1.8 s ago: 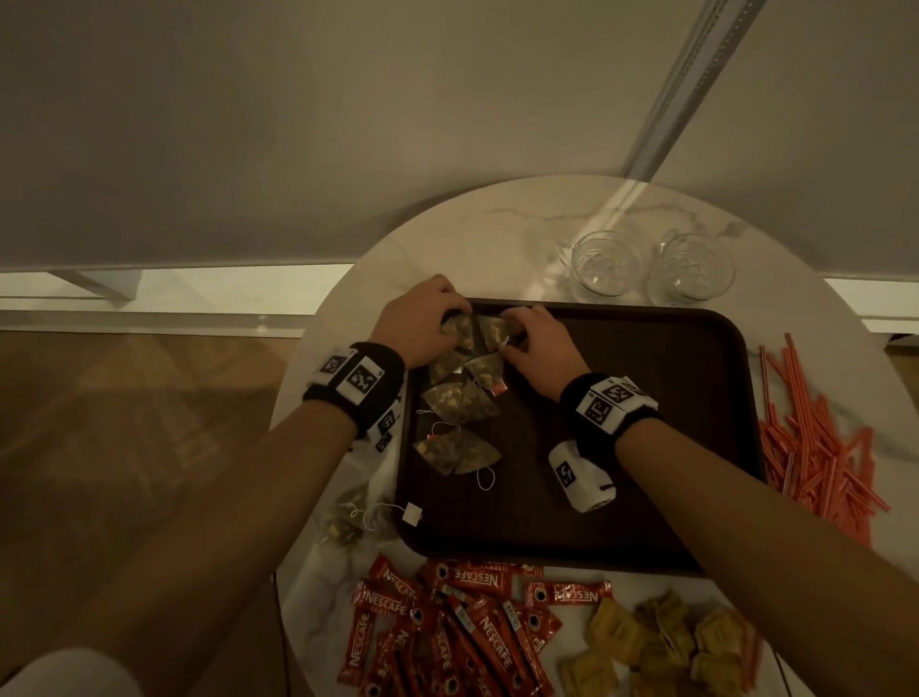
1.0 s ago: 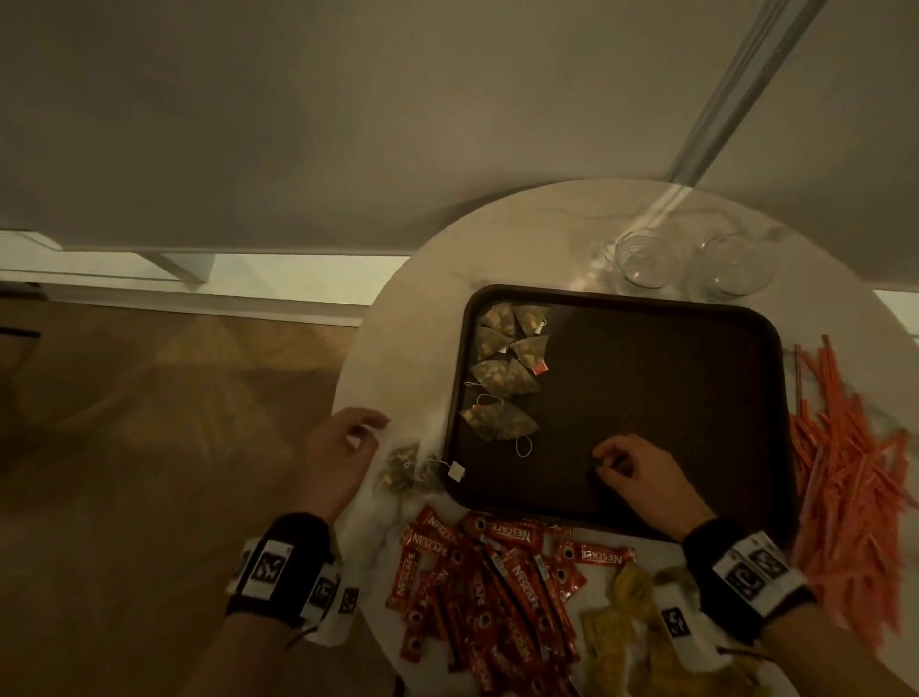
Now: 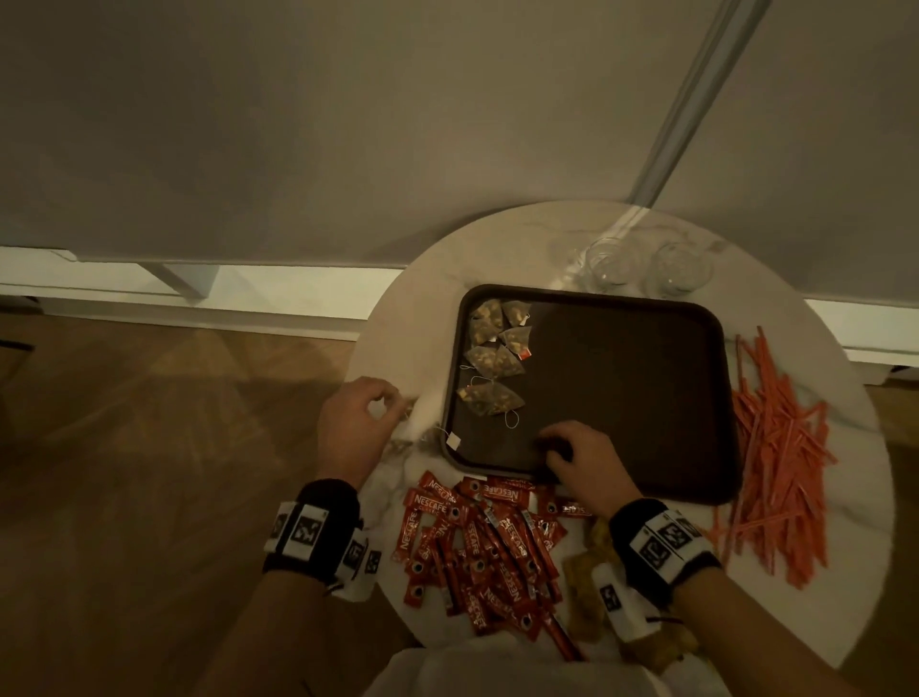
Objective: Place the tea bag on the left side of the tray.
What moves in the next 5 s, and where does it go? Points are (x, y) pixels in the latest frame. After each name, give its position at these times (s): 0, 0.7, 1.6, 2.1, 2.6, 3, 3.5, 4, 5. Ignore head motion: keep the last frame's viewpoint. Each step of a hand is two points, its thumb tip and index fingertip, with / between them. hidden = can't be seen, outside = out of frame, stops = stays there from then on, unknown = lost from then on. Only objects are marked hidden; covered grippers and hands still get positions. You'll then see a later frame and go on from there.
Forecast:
pyramid tea bag: (399, 408) (454, 422) (474, 447) (495, 447) (522, 468) (527, 478) (491, 433) (475, 426) (477, 409)
left hand: (406, 397)/(398, 401) (444, 397)/(445, 414) (480, 415)/(475, 422) (511, 437)/(500, 440) (514, 474)/(516, 445) (515, 478)/(512, 476) (479, 439)/(480, 433) (463, 421)/(465, 414) (480, 415)/(479, 398)
right hand: (549, 451)/(537, 428) (479, 463)/(468, 468) (471, 451)/(466, 441) (503, 459)/(480, 450) (533, 459)/(504, 458) (542, 471)/(515, 469) (524, 459)/(529, 441) (526, 459)/(517, 445) (519, 455)/(505, 452)

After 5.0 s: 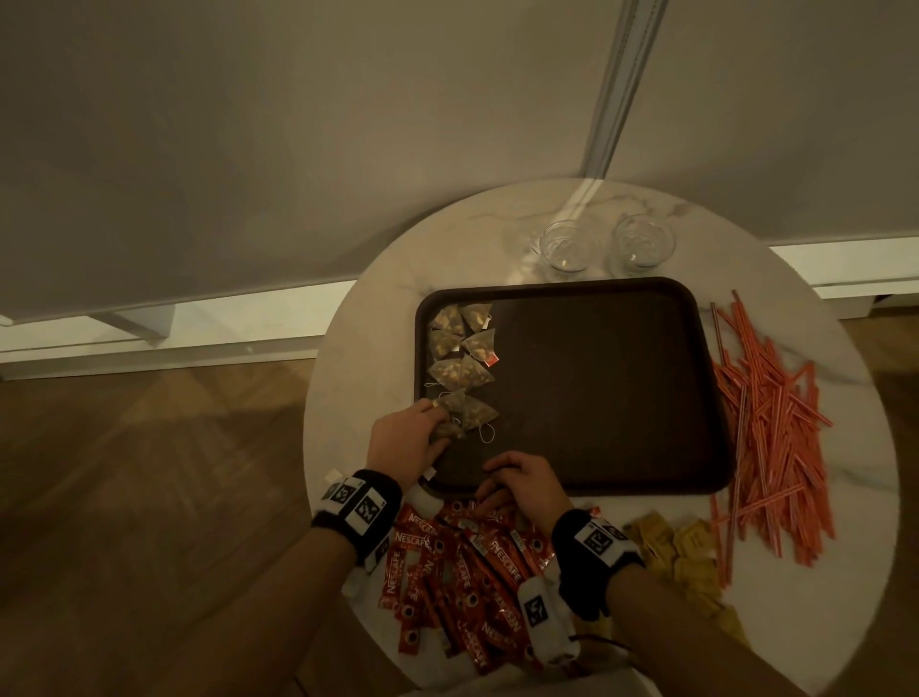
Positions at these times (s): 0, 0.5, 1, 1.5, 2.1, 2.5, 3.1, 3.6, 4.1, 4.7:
pyramid tea bag: (400, 468) (400, 468) (400, 468) (400, 465) (447, 499) (466, 528) (499, 520) (503, 508) (510, 489) (484, 439)
left hand: (452, 436)/(449, 416) (436, 438)/(431, 414) (363, 466)/(368, 453) (392, 454)/(395, 465) (434, 486)/(433, 498) (442, 522)/(453, 523) (483, 515)/(486, 517) (485, 501)/(491, 501) (494, 489)/(498, 491) (475, 458)/(473, 446)
right hand: (499, 473)/(484, 472) (490, 441)/(479, 438) (502, 418)/(494, 405) (521, 444)/(508, 437) (434, 516)/(421, 493) (495, 514)/(482, 511) (511, 522)/(488, 517) (511, 508)/(497, 494) (515, 487)/(501, 474) (488, 432)/(488, 429)

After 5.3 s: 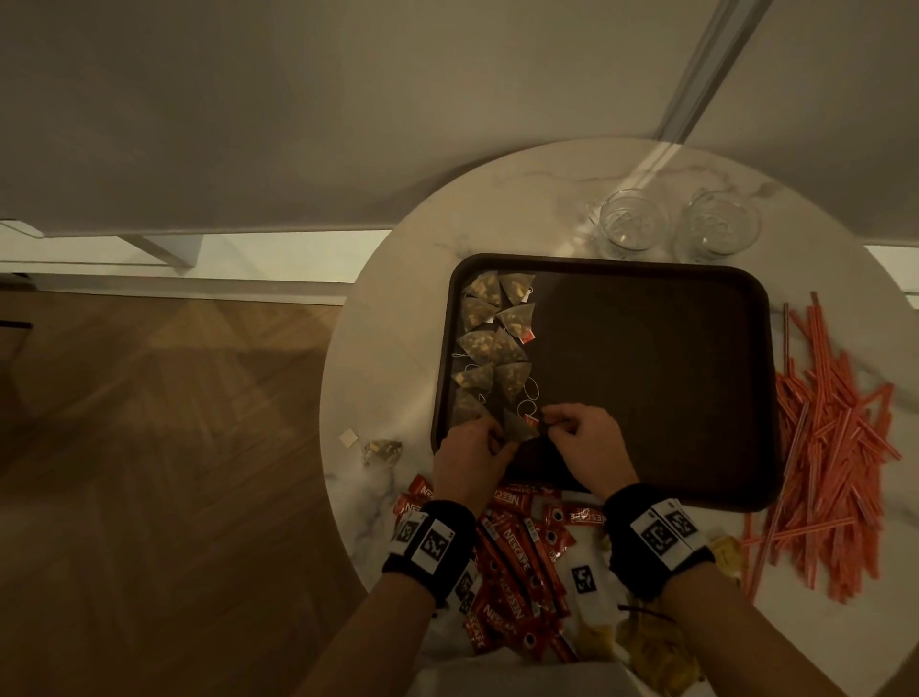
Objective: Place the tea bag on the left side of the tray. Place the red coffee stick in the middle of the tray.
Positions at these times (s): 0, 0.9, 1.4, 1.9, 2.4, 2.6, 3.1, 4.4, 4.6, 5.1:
pyramid tea bag: (517, 425) (509, 414) stops
pyramid tea bag: (382, 451) (382, 451) (379, 458) (377, 465) (490, 540) (503, 554) (489, 571) outside outside (507, 638)
left hand: (515, 438)/(505, 435) (502, 428)/(502, 425) (398, 444)/(402, 440) (381, 460)/(379, 472) (491, 535)/(497, 549) (503, 543)/(507, 552) (487, 556)/(489, 571) (603, 685)/(608, 665) (572, 658)/(603, 656) (507, 632)/(515, 625)
right hand: (554, 425)/(543, 409) (536, 444)/(533, 422) (535, 433)/(542, 411) (549, 496)/(534, 490) (490, 566)/(470, 538) (489, 590)/(472, 584) (534, 647)/(529, 650) outside outside (501, 663)/(512, 635)

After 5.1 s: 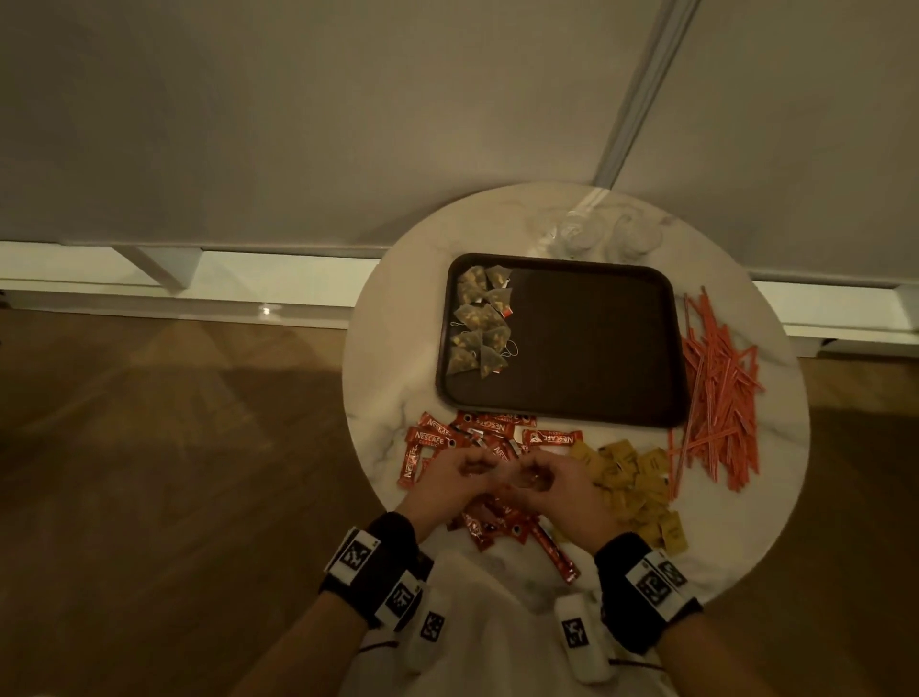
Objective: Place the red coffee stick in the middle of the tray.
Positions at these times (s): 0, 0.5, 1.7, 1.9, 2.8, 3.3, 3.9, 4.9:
pyramid tea bag: (505, 473) (516, 469) (478, 382) (484, 388) (469, 383) (475, 379) (469, 386) (469, 386)
left hand: (505, 469)/(510, 470) (516, 462)/(521, 468) (479, 386)/(480, 374) (473, 382)/(483, 380) (460, 379)/(464, 367) (478, 377)/(472, 373) (435, 454)/(442, 452) (482, 500)/(479, 524)
right hand: (502, 492)/(508, 476) (516, 474)/(527, 473) (570, 446)/(564, 443) (569, 443)/(563, 442) (575, 442)/(569, 443) (577, 446)/(569, 446) (523, 477)/(537, 491) (563, 503)/(557, 500)

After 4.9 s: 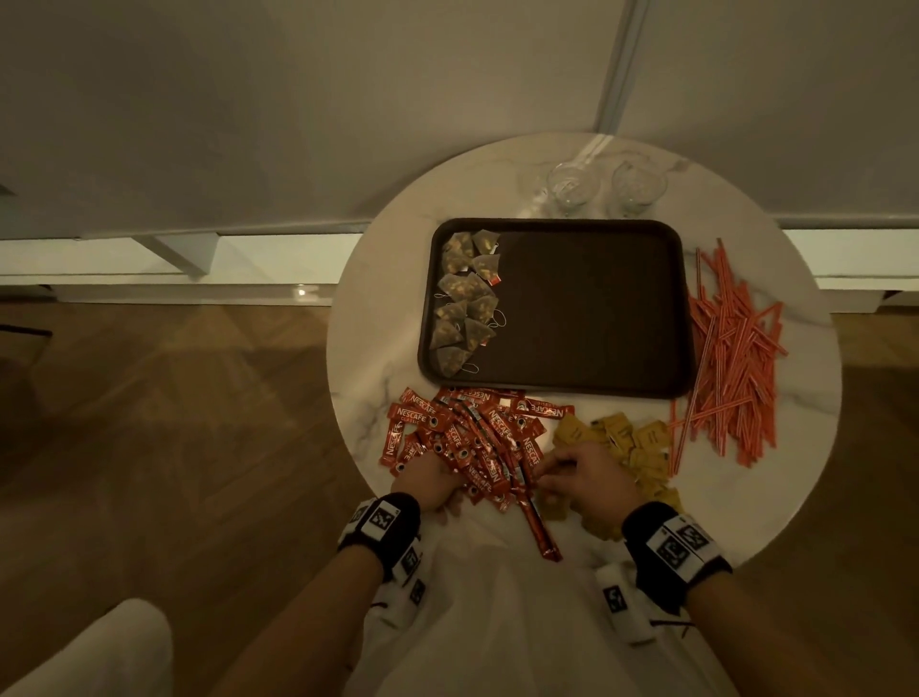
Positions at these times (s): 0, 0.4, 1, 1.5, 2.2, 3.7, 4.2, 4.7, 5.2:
red Nescafe coffee stick: (457, 489) (511, 479) (509, 470) (535, 502) (504, 490) (527, 482) (526, 487) (511, 485) (516, 467)
red Nescafe coffee stick: hidden hidden hidden hidden hidden hidden hidden (416, 405) (497, 451)
left hand: (464, 477)/(460, 502) (477, 463)/(481, 451) (504, 477)/(506, 480) (391, 430)/(400, 426) (404, 419)/(396, 409) (425, 440)/(431, 443) (405, 427)/(394, 426) (426, 399)/(421, 400) (506, 419)/(513, 421)
right hand: (543, 482)/(536, 479) (534, 492)/(524, 490) (510, 444)/(513, 464) (537, 469)/(535, 477) (521, 467)/(517, 465) (535, 447)/(536, 454) (535, 456)/(540, 465) (516, 450)/(516, 451) (523, 437)/(526, 431)

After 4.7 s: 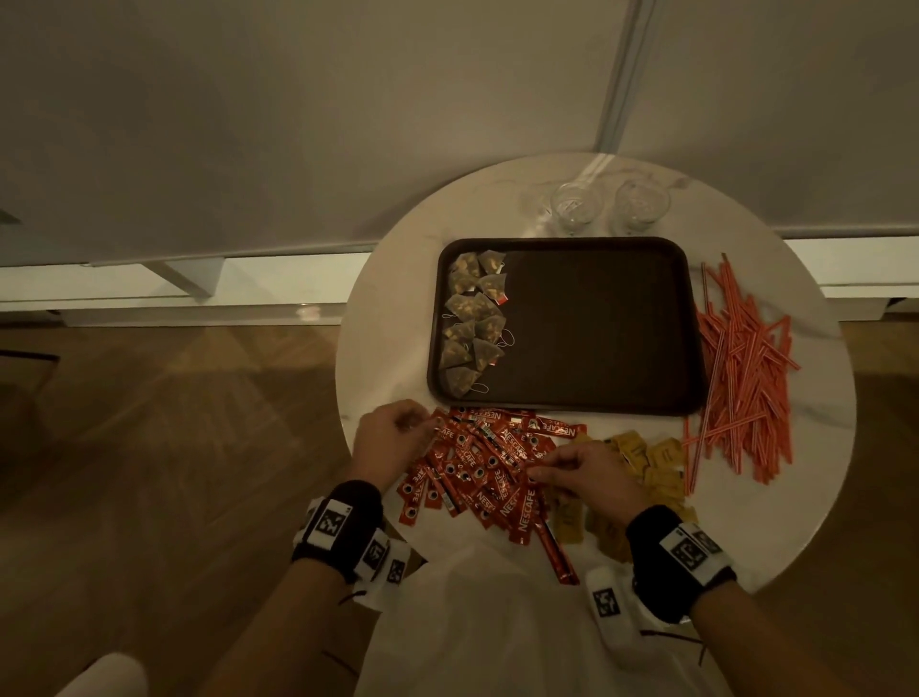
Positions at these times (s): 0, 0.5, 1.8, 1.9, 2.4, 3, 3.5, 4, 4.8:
red Nescafe coffee stick: (527, 509) (531, 489) (550, 488) (552, 490) (531, 487) (556, 496) (533, 521) (520, 481) (534, 500)
red Nescafe coffee stick: (428, 428) (512, 474) hidden hidden hidden hidden hidden hidden hidden
red Nescafe coffee stick: (437, 429) (437, 429) (438, 428) (439, 429) (448, 440) (528, 484) (518, 480) hidden hidden
left hand: (438, 421)/(433, 423) (519, 441)/(526, 442) (426, 423)/(431, 410) (424, 430)/(431, 415) (453, 455)/(456, 442) (501, 494)/(521, 478) (555, 495)/(550, 499) (552, 496)/(555, 492) (411, 490)/(402, 488)
right hand: (531, 472)/(530, 473) (537, 458)/(540, 452) (558, 451)/(563, 467) (559, 454)/(567, 473) (534, 449)/(530, 460) (552, 461)/(551, 446) (528, 475)/(532, 474) (533, 466)/(529, 465) (550, 469)/(551, 470)

